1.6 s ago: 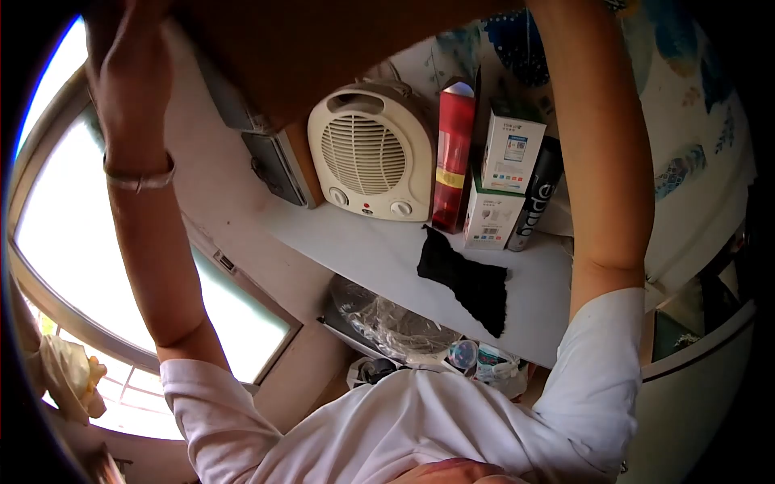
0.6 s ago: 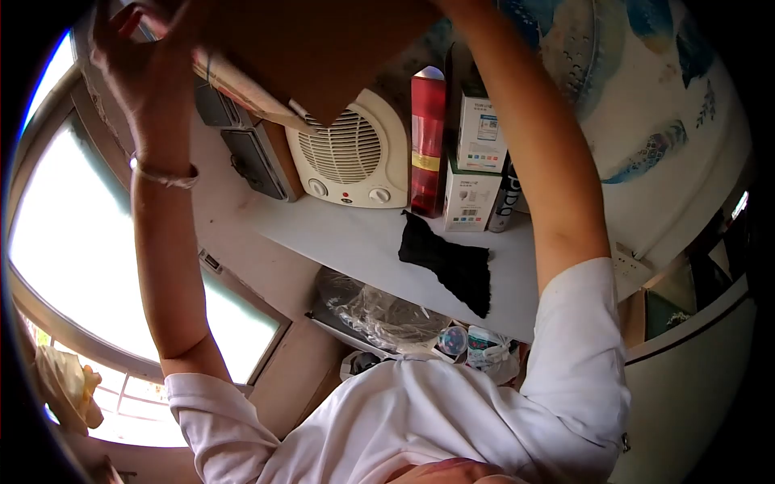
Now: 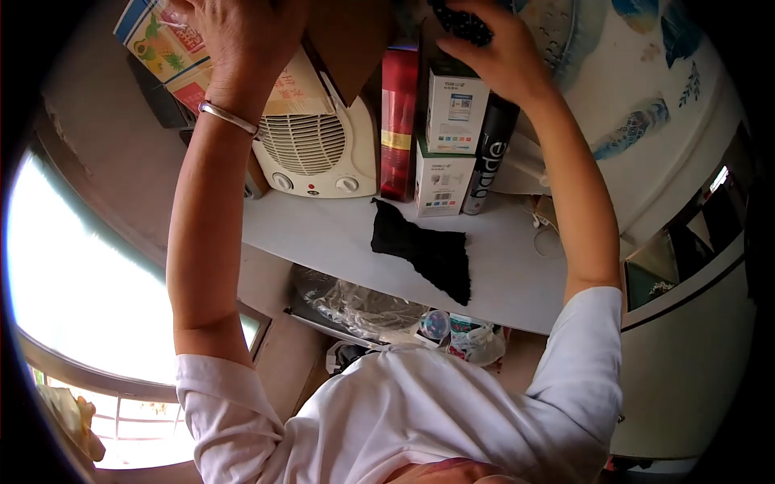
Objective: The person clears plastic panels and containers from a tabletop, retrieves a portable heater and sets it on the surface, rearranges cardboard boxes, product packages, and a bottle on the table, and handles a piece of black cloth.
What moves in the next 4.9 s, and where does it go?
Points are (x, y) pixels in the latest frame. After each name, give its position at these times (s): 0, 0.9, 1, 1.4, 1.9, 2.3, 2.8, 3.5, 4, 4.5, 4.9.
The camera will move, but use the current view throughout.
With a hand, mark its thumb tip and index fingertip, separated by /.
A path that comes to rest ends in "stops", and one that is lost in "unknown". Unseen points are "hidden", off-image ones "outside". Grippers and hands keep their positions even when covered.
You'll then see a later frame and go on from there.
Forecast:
printed brown cardboard box: (285, 54) (305, 63) (310, 63) (303, 67) (301, 63) (302, 64) (289, 76) (300, 74) (303, 75) (303, 72) (305, 84)
black spray can: (489, 155) (489, 157) (496, 156) (536, 165) (554, 155) stops
stack of two white and green bulb boxes: (451, 148) (451, 148) (451, 148) (451, 148) (451, 148) (442, 142) (447, 141) (483, 150) (510, 169) stops
tall red box with gold band: (398, 123) (398, 123) (398, 123) (398, 123) (398, 123) (398, 123) (398, 123) (398, 123) (398, 123) (412, 125) (444, 137)
right hand: (439, 44)/outside (478, 127)/(508, 97) (487, 131)/(510, 107) (532, 140)/(567, 123) (426, 154)/(470, 106) (423, 144)/(484, 108) (425, 138)/(495, 112) (457, 149)/(525, 128) (439, 160)/(493, 133) (401, 92)/(445, 49) (443, 99)/(474, 44)

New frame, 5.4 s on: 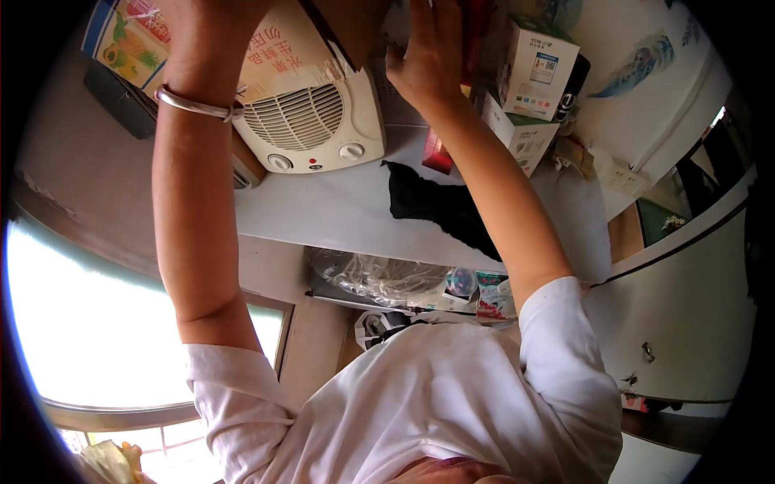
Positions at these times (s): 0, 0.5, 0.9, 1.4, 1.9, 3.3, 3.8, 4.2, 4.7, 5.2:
printed brown cardboard box: (272, 42) (257, 33) (237, 33) (226, 30) (217, 30) (249, 8) (326, 23) (343, 45) (302, 69) (291, 72)
tall red box with gold band: (460, 85) (471, 69) stops
right hand: (404, 34)/outside (423, 69)/(428, 32) (380, 29)/outside (324, 15)/(329, 1) (289, 15)/outside outside/(330, 8) outside (328, 28)/(354, 10) (385, 72)/(415, 33) (375, 77)/(385, 51)

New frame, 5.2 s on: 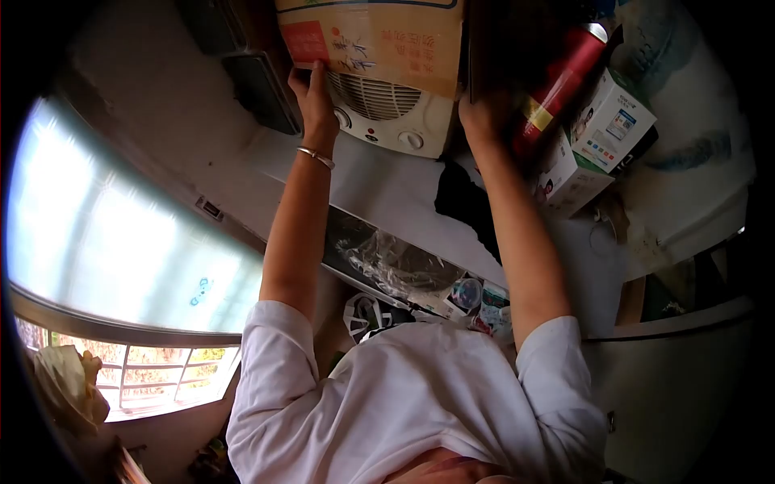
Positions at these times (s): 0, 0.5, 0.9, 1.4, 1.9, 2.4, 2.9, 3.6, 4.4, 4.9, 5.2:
printed brown cardboard box: (381, 39) (374, 41) (369, 26) (362, 23) (350, 26) (353, 25) (365, 27) (380, 58) (377, 59) (370, 57) (390, 57)
left hand: (316, 62)/(301, 61) (286, 79)/(308, 61) (306, 76)/(317, 67) (306, 72)/(314, 64) (307, 84)/(303, 71) (310, 88)/(303, 74) (304, 84)/(302, 72) (291, 79)/(266, 70) (321, 71)/(285, 77) (325, 99)/(282, 97) (339, 22)/outside
right hand: (461, 72)/(478, 52) (452, 74)/(475, 61) (457, 67)/(478, 54) (445, 70)/(483, 46) (443, 80)/(482, 46) (443, 91)/(470, 64) (443, 101)/(453, 86) (462, 145)/(478, 110) (430, 73)/(451, 70) (450, 107)/(467, 78) (485, 57)/(486, 53)

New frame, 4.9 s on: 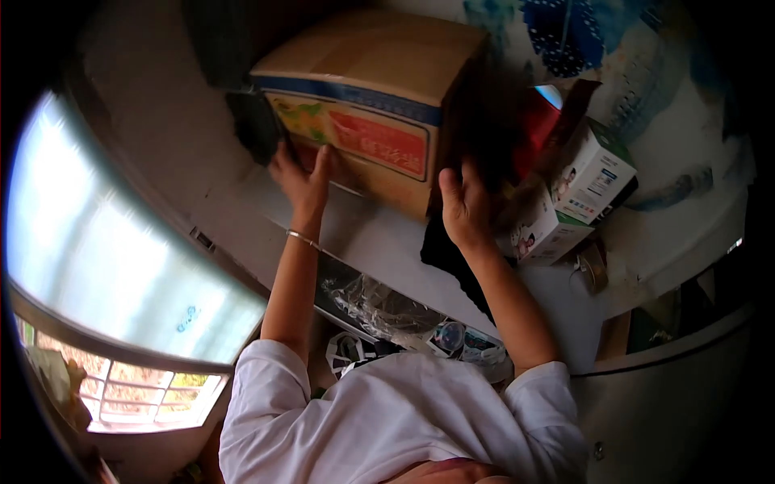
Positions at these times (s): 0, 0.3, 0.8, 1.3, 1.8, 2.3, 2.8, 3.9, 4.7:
printed brown cardboard box: (369, 111) (384, 114) (380, 112) (389, 119) (378, 114) (383, 108) (370, 109) (391, 116) (379, 119)
black cloth: (451, 257) (451, 257) (451, 257) (451, 257) (451, 257) (451, 257) (451, 257) (451, 257) (308, 200)
left hand: (323, 148)/(283, 140) (345, 80)/(307, 43) (349, 41)/(331, 14) (355, 42)/(331, 19) (340, 84)/(292, 47) (335, 58)/(296, 27) (250, 101)/(233, 99) (347, 53)/(316, 24) (270, 284)/(262, 272)
right hand: (442, 168)/(459, 138) (477, 114)/(478, 108) (481, 109)/(477, 104) (480, 100)/(475, 98) (405, 162)/(464, 108) (403, 124)/(462, 73) (404, 146)/(460, 95) (432, 177)/(453, 142) (297, 249)/(306, 205)

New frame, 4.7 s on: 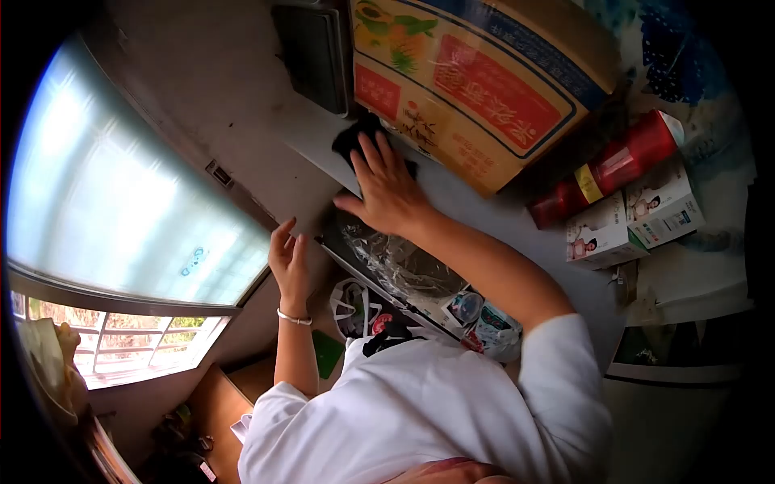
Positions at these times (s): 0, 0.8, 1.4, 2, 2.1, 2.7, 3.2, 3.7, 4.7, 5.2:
black spray can: (689, 248) (689, 248) (689, 248) (689, 248) (689, 248) (689, 248) (689, 248) (689, 248) (647, 215) (660, 230)
stack of two white and green bulb boxes: (631, 223) (631, 223) (631, 223) (614, 191) (614, 183) (621, 200) stops
tall red box with gold band: (608, 172) (608, 172) (608, 172) (598, 146) (598, 142) (606, 153) (606, 153) (606, 153) (606, 153) (606, 135)
black cloth: (367, 145) (334, 127) (598, 298) (627, 342) stops
left hand: (301, 236)/(292, 221) (331, 277)/(328, 265) (520, 272)/(534, 248) (544, 226)/(551, 188) (542, 223)/(547, 184) (556, 239)/(556, 217) (564, 250)/(568, 228) (579, 278)/(599, 260) (580, 233)/(598, 202) (585, 194)/(576, 140)
right hand: (343, 201)/(361, 150) (302, 176)/(319, 134) (541, 325)/(563, 295) (584, 247)/(597, 245) (581, 242)/(593, 239) (662, 385)/(681, 362) (659, 470)/(668, 455) (649, 469)/(661, 443) (605, 236)/(620, 232) (586, 248)/(602, 233)

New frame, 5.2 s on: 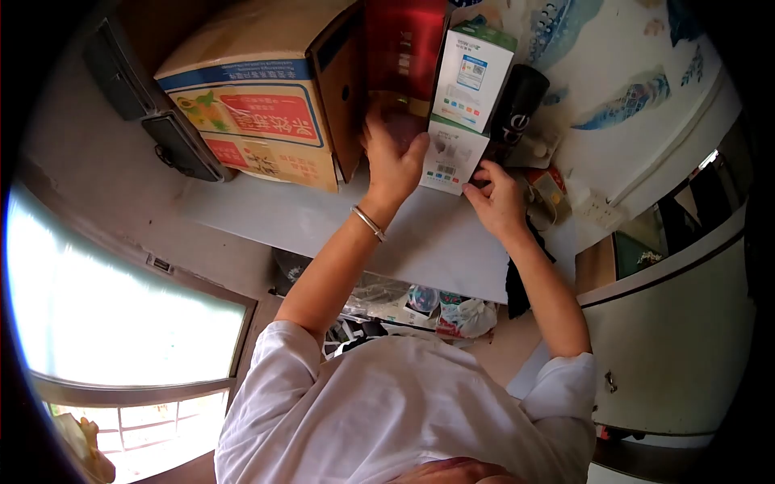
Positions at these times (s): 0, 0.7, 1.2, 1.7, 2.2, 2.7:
black spray can: (513, 115) (513, 115) (513, 115) (510, 128) (476, 114) (475, 119)
stack of two white and green bulb boxes: (463, 119) (445, 112) (423, 110) stops
tall red box with gold band: (402, 75) (388, 94) (375, 97) stops
black cloth: (522, 271) (522, 271) (522, 271) (522, 271) (522, 271) (551, 244)
left hand: (420, 138)/(381, 98) (429, 193)/(394, 141) (405, 200)/(382, 162) (436, 216)/(435, 189) (440, 215)/(439, 183) (431, 249)/(433, 218)
right hand: (464, 186)/(478, 164) (450, 186)/(467, 154) (418, 162)/(429, 149) (487, 181)/(499, 172) (453, 161)/(473, 149) (517, 284)/(518, 263)

